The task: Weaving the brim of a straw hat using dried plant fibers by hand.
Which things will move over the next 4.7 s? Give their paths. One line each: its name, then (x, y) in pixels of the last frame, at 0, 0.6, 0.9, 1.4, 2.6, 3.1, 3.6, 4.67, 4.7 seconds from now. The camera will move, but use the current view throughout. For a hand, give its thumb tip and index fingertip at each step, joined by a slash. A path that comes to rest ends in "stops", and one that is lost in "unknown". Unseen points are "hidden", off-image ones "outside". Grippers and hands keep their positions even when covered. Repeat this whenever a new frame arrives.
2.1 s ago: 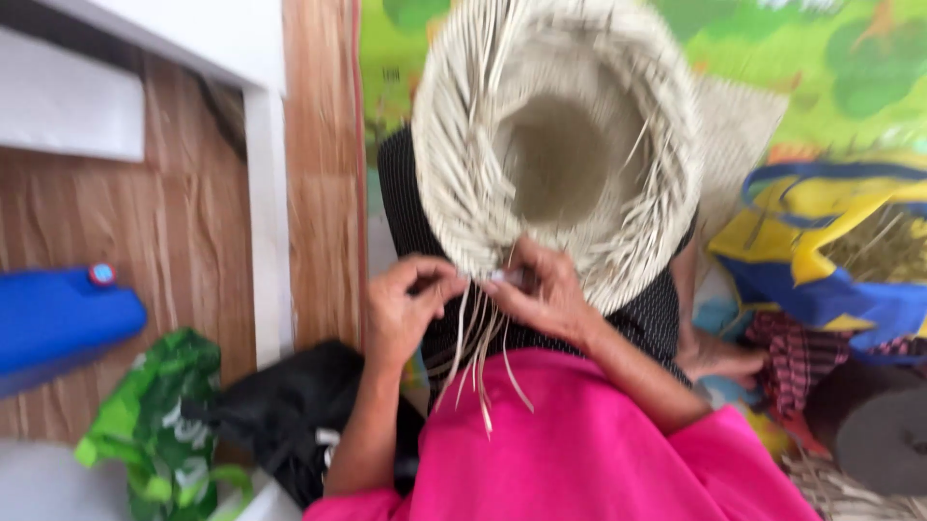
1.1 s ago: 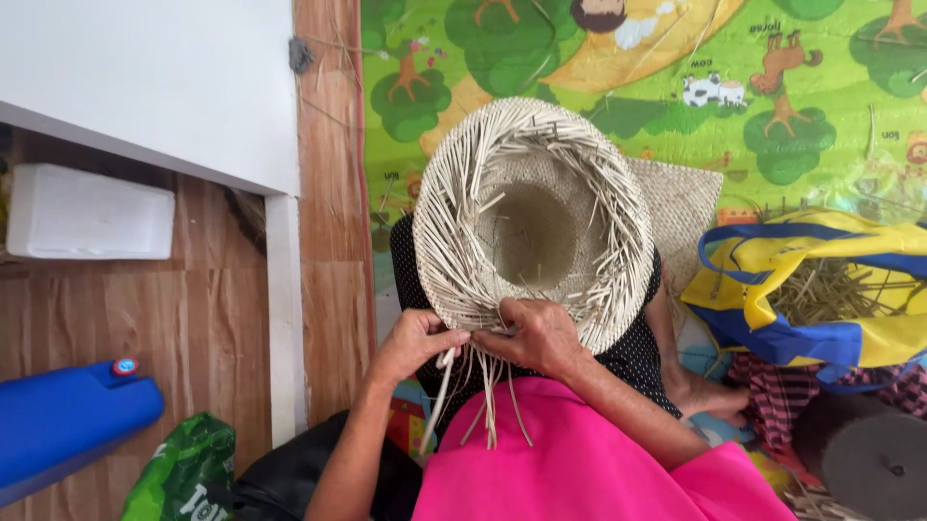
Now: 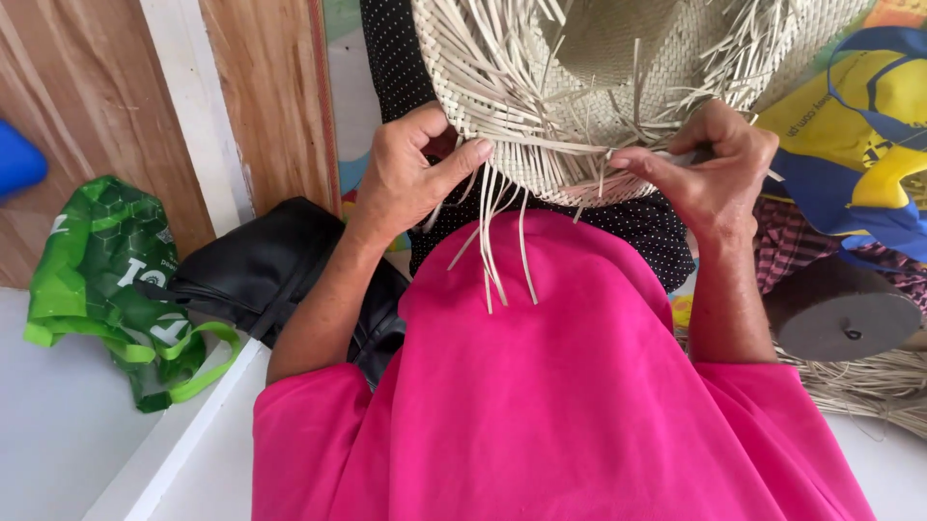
woven straw hat: (605, 41) (611, 41) (608, 37) (612, 37) (625, 40) (627, 42) (625, 44) (611, 46) (611, 47)
thin metal weaving tool: (666, 156) hidden hidden hidden (538, 149) (539, 147) (540, 151) (583, 158) (596, 156)
left hand: (488, 155)/(482, 140) (488, 156)/(480, 150) (483, 144)/(476, 159) (479, 135)/(485, 164) (512, 194)/(511, 185) (489, 175)/(485, 163) (487, 159)/(486, 150) (493, 158)/(485, 152) (488, 155)/(481, 145)
right hand: (626, 156)/(688, 163) (534, 147)/(573, 156) (532, 148)/(569, 158) (524, 145)/(562, 159) (528, 155)/(567, 163) (531, 155)/(574, 163) (532, 156)/(574, 162) (535, 151)/(606, 157) (549, 147)/(616, 151)

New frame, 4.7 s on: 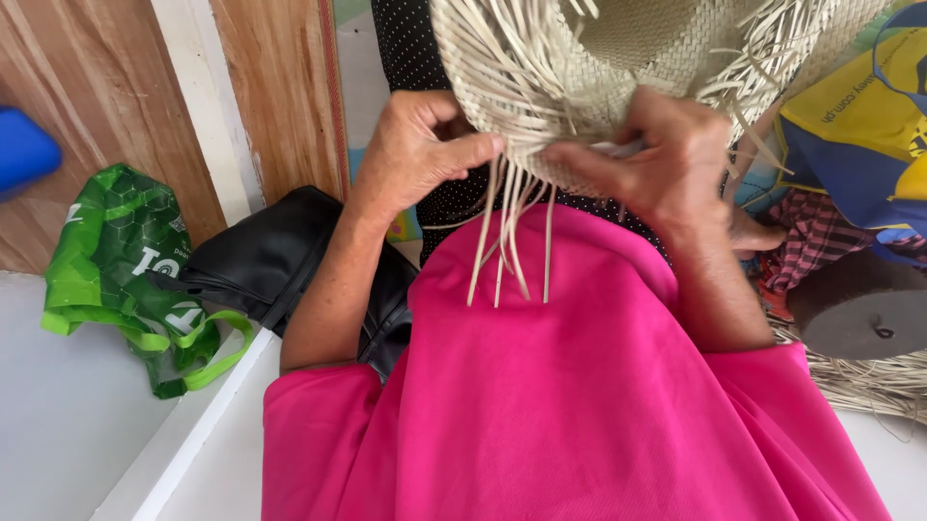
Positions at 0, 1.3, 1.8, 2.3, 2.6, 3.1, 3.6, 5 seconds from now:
thin metal weaving tool: (608, 148) hidden hidden (550, 138) (552, 138) (552, 139) (552, 140) hidden
left hand: (495, 146)/(488, 136) (503, 125)/(507, 152) (503, 127)/(517, 145) (503, 135)/(513, 136) (509, 172)/(509, 164) (502, 163)/(498, 141) (513, 153)/(497, 129) (505, 126)/(477, 150)
right hand: (558, 138)/(629, 142) (542, 142)/(582, 145) (535, 143)/(590, 155) (547, 142)/(584, 151) (550, 143)/(586, 150) (551, 144)/(587, 146) (550, 144)/(579, 147) (592, 155)/(635, 168)

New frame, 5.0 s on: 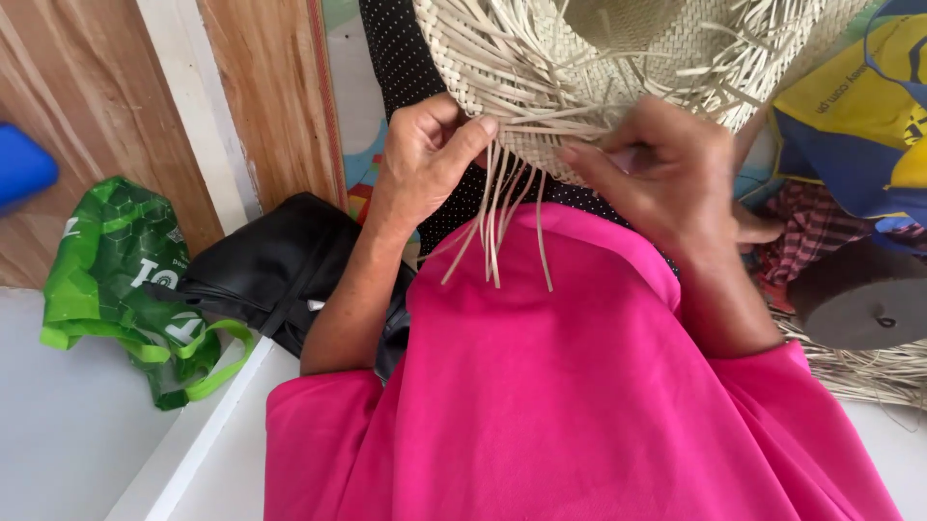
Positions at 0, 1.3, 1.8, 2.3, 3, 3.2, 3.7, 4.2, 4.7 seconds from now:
woven straw hat: (611, 29) (595, 31) outside outside outside outside outside outside outside
left hand: (491, 126)/(464, 152) (480, 132)/(474, 174) (509, 121)/(492, 156) (513, 144)/(497, 150) (513, 248)/(513, 246) (483, 300)/(485, 281) (522, 186)/(516, 160) (529, 174)/(518, 152) (560, 184)/(534, 173)
right hand: (579, 152)/(623, 164) (526, 143)/(587, 167) (527, 147)/(577, 151) (588, 157)/(623, 170) (595, 168)/(631, 176) (596, 169)/(635, 178) (572, 179)/(637, 183) (577, 178)/(633, 189) (601, 178)/(637, 184)

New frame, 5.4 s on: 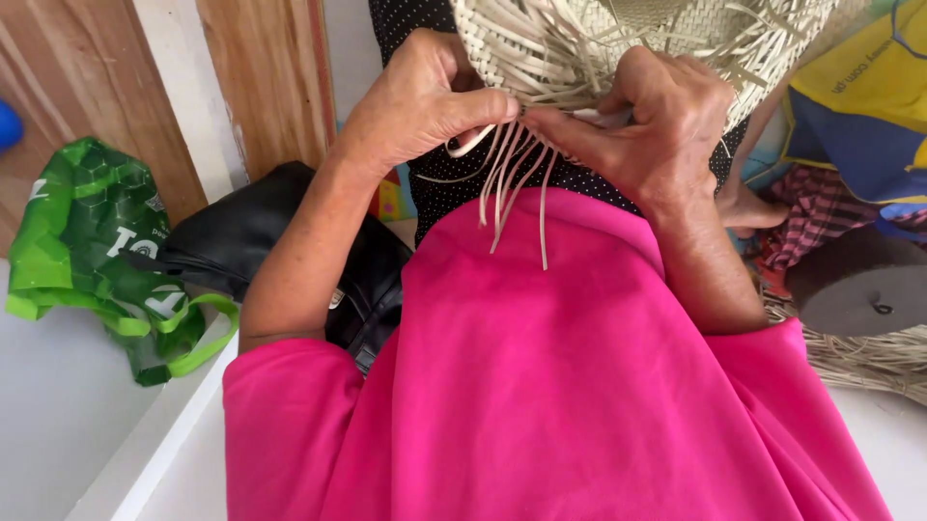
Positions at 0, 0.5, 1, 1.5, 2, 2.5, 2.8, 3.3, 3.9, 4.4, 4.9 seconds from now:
woven straw hat: (637, 22) (618, 33) outside outside outside outside outside outside outside outside outside
thin metal weaving tool: (579, 116) hidden hidden hidden hidden hidden hidden (576, 107) (578, 101) (596, 104) (671, 103)
left hand: (510, 112)/(518, 100) (489, 84)/(491, 95) (495, 68)/(472, 118) (503, 72)/(508, 111) (515, 69)/(505, 128) (522, 85)/(538, 85) (540, 105)/(550, 99) (520, 130)/(525, 118) (527, 105)/(527, 86) (547, 122)/(532, 108) (497, 75)/(489, 97)
right hand: (535, 103)/(624, 120) (740, 142)/(804, 136) (572, 92)/(623, 116) (551, 101)/(594, 108) (542, 107)/(589, 108) (556, 112)/(595, 106) (552, 116)/(592, 112) (558, 115)/(600, 107) (563, 112)/(603, 102) (565, 109)/(607, 99) (608, 97)/(693, 104)

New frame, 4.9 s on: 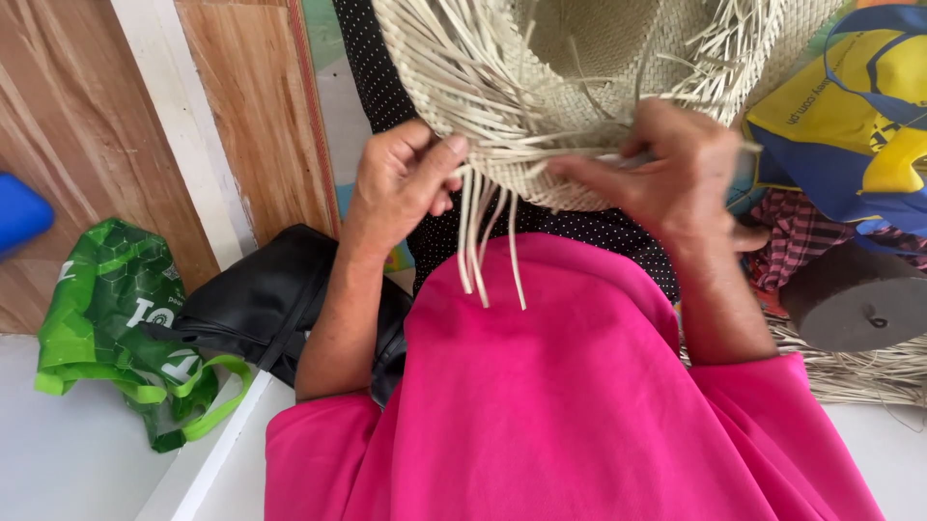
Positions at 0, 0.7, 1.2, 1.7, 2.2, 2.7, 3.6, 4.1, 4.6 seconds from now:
thin metal weaving tool: (616, 159) hidden hidden hidden hidden hidden (524, 152) (535, 155) (595, 145)
left hand: (462, 152)/(458, 169) (460, 145)/(455, 185) (471, 152)/(474, 178) (466, 157)/(484, 160) (476, 181)/(473, 186) (484, 164)/(488, 166) (488, 172)/(477, 161) (499, 172)/(471, 179) (470, 158)/(458, 165)
right hand: (562, 158)/(634, 159) (540, 158)/(587, 177) (516, 163)/(558, 169) (500, 168)/(557, 167) (508, 175)/(569, 163) (521, 160)/(565, 160) (525, 156)/(567, 153) (523, 158)/(566, 160) (543, 143)/(622, 141)

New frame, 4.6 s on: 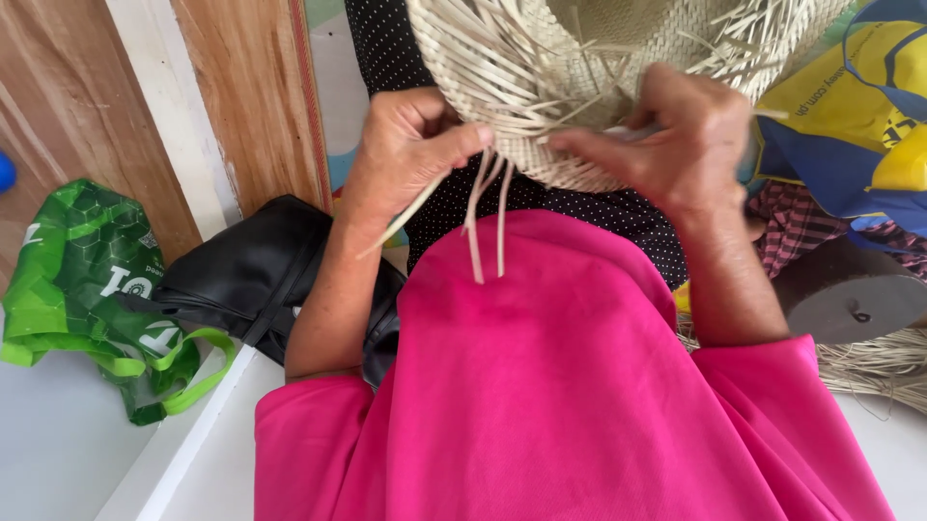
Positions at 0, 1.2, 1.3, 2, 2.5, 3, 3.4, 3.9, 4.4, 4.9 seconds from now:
woven straw hat: (608, 32) (595, 36) (598, 36) (604, 44) (616, 42) (622, 40) (626, 39) outside outside outside
thin metal weaving tool: (616, 135) hidden hidden hidden (537, 147) (540, 142) (542, 138) hidden hidden hidden
left hand: (489, 138)/(474, 145) (496, 131)/(492, 152) (495, 133)/(492, 159) (492, 162)/(481, 167) (502, 168)/(509, 160) (521, 253)/(519, 243) (502, 156)/(492, 143) (520, 148)/(505, 129) (556, 164)/(521, 161) (473, 149)/(467, 143)
right hand: (561, 129)/(644, 133) (538, 140)/(585, 157) (536, 139)/(589, 161) (523, 159)/(595, 152) (538, 148)/(578, 156) (540, 143)/(587, 147) (541, 140)/(590, 142) (546, 150)/(567, 146) (568, 161)/(602, 158) (617, 157)/(693, 144)

